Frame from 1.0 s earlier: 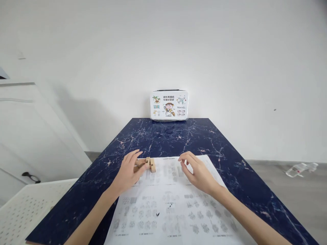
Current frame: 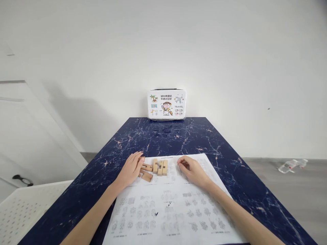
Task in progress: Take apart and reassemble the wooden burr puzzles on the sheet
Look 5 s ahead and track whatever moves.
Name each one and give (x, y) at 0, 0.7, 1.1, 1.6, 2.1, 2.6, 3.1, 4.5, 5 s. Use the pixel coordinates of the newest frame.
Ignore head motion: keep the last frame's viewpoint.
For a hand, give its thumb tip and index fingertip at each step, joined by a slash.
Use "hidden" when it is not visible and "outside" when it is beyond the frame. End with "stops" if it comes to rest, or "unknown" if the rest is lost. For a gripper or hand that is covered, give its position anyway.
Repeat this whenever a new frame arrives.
flat wooden slat with side notch: (141, 160) (154, 160) (157, 161) stops
flat wooden slat with center slot: (147, 167) (152, 169) (153, 173) (153, 173) (153, 173) (152, 168) (153, 163) (186, 151) (187, 152)
flat wooden slat with side notch: (146, 176) (149, 177) (151, 180) (151, 180) (151, 180) (150, 177) (150, 172) (186, 159) (186, 158)
left hand: (143, 159)/(145, 154) (150, 164)/(152, 156) (150, 165)/(155, 162) (153, 166)/(150, 169) (150, 164)/(149, 171) (150, 163)/(145, 172) (148, 158)/(146, 170) (179, 169)/(179, 157) (178, 170)/(183, 170)
right hand: (181, 164)/(179, 165) (181, 164)/(178, 165) (182, 167)/(178, 167) (172, 179)/(168, 164) (175, 176)/(170, 163) (168, 186)/(159, 173) (170, 178)/(163, 167) (191, 151)/(190, 157) (191, 151)/(192, 158)

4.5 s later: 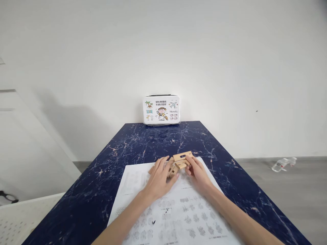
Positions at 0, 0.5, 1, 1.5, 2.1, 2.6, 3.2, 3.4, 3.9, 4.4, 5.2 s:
flat wooden slat with side notch: (152, 169) (152, 169) (152, 169) (152, 169) (157, 167) (159, 165) (163, 165) (164, 166) (165, 164) (167, 172) (168, 172)
flat wooden slat with center slot: (182, 157) (183, 157) (182, 158) (180, 160) (173, 168) (172, 171) (181, 164) (183, 165) (179, 163) (180, 162) (181, 160)
flat wooden slat with side notch: (182, 164) (182, 164) (181, 165) (179, 166) (173, 179) (169, 186) (169, 186) (169, 186) (169, 186) (169, 186) (174, 186)
left hand: (176, 175)/(176, 163) (175, 176)/(180, 176) (140, 158)/(144, 157) (130, 168)/(135, 163) (158, 169)/(155, 171) (160, 166)/(160, 164) (165, 168)/(165, 164) (166, 168)/(166, 165) (163, 165)/(165, 163) (165, 169)/(166, 171) (180, 188)/(171, 189)
right hand: (187, 155)/(186, 162) (187, 156)/(188, 163) (186, 156)/(187, 163) (184, 157)/(185, 164) (175, 166)/(179, 173) (174, 169)/(178, 176) (183, 159)/(182, 166) (183, 159)/(183, 167) (179, 164)/(179, 169) (182, 161)/(181, 169) (183, 160)/(182, 166)

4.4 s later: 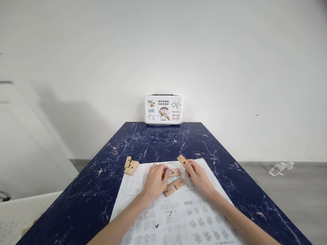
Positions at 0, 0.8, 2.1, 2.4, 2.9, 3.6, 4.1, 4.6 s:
flat wooden slat with side notch: (172, 173) (173, 173) (173, 173) (173, 173) (173, 173) (173, 173) (173, 173) (177, 165)
flat wooden slat with center slot: (183, 163) (184, 161) (183, 161) (184, 166) (182, 166) (177, 168) (165, 160) (164, 159)
flat wooden slat with side notch: (174, 187) (178, 188) (177, 170) (177, 171) (177, 172) (174, 173) (166, 160) (165, 161)
left hand: (168, 169)/(169, 171) (183, 190)/(174, 191) (177, 172)/(177, 176) (177, 172)/(176, 178) (178, 173)/(178, 179) (178, 172)/(178, 179) (167, 162)/(168, 168) (164, 160)/(164, 169)
right hand: (186, 162)/(184, 170) (187, 161)/(185, 167) (187, 162)/(178, 162) (180, 171)/(178, 157) (180, 174)/(176, 158) (180, 175)/(172, 163) (177, 177)/(173, 162) (182, 168)/(182, 172)

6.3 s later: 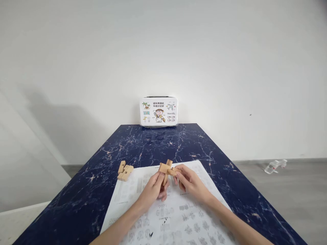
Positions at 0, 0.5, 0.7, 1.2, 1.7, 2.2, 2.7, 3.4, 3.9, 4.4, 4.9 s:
left hand: (165, 171)/(167, 183) (165, 172)/(166, 186) (166, 172)/(168, 184) (166, 173)/(169, 186) (165, 171)/(167, 182) (162, 171)/(165, 165) (163, 172)/(166, 167) (166, 172)/(164, 176) (167, 173)/(169, 179) (172, 181)/(175, 185) (173, 181)/(175, 184)
right hand: (177, 172)/(174, 174) (177, 173)/(173, 175) (176, 174)/(173, 176) (176, 173)/(173, 178) (176, 175)/(173, 181) (176, 176)/(173, 182) (174, 176)/(172, 181) (176, 174)/(173, 179) (177, 174)/(173, 177) (176, 175)/(176, 181) (177, 174)/(176, 181)

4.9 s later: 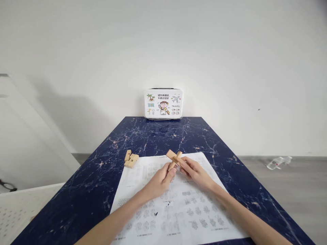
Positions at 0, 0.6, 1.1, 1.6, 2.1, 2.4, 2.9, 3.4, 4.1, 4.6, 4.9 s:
flat wooden slat with side notch: (175, 159) (181, 153) (197, 149) stops
flat wooden slat with center slot: (175, 159) (181, 153) (198, 149) stops
flat wooden slat with side notch: (174, 161) (181, 153) (197, 149) stops
pale notched wooden bar: (128, 156) (128, 156) (128, 156) (128, 156) (128, 156) (136, 153) (162, 171) (163, 170) (162, 169) (157, 159) (157, 161)
pale notched wooden bar: (134, 161) (134, 161) (134, 161) (134, 161) (134, 161) (138, 161) (160, 183) (161, 187) (165, 191) (169, 184) (172, 166)
pale notched wooden bar: (130, 161) (130, 161) (130, 161) (130, 161) (130, 161) (137, 156) (161, 177) (162, 183) stops
left hand: (177, 169)/(178, 171) (176, 168)/(179, 170) (179, 173)/(181, 174) (172, 170)/(172, 172) (138, 159)/(128, 149) (140, 159)/(134, 151) (164, 185)/(162, 166) (157, 170)/(159, 170) (160, 172)/(159, 173) (153, 159)/(154, 168) (156, 159)/(159, 166)
right hand: (181, 162)/(179, 169) (186, 155)/(186, 164) (190, 152)/(192, 155) (177, 163)/(180, 169) (177, 164)/(178, 170) (176, 164)/(178, 171) (175, 165)/(178, 172) (175, 166)/(178, 172) (168, 197)/(164, 187) (170, 185)/(170, 183) (175, 167)/(173, 170)

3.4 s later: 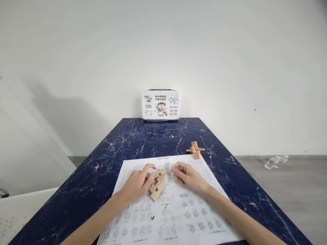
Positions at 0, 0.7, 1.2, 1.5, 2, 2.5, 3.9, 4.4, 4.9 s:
pale notched wooden bar: (158, 174) (157, 172) (152, 162) (152, 164) (157, 167) (159, 167) (155, 164) (161, 170) (161, 174)
pale notched wooden bar: (158, 191) (162, 194) (165, 187) (168, 169) (168, 169) (166, 169) hidden (172, 190) (172, 190)
pale notched wooden bar: (156, 184) (156, 184) (156, 184) (156, 184) (156, 184) (156, 184) (162, 182) (166, 169) (163, 173)
left hand: (154, 172)/(156, 172) (156, 174)/(156, 175) (150, 162)/(151, 171) (152, 162)/(156, 169) (161, 172)/(164, 171) (161, 173)/(163, 166) (158, 166)/(160, 170) (160, 172)/(164, 167) (165, 183)/(164, 165)
right hand: (172, 168)/(175, 174) (164, 200)/(160, 190) (166, 188)/(166, 186) (172, 169)/(170, 172) (171, 175)/(167, 172) (173, 168)/(171, 172) (166, 185)/(164, 181) (173, 168)/(169, 169) (169, 176)/(171, 179)

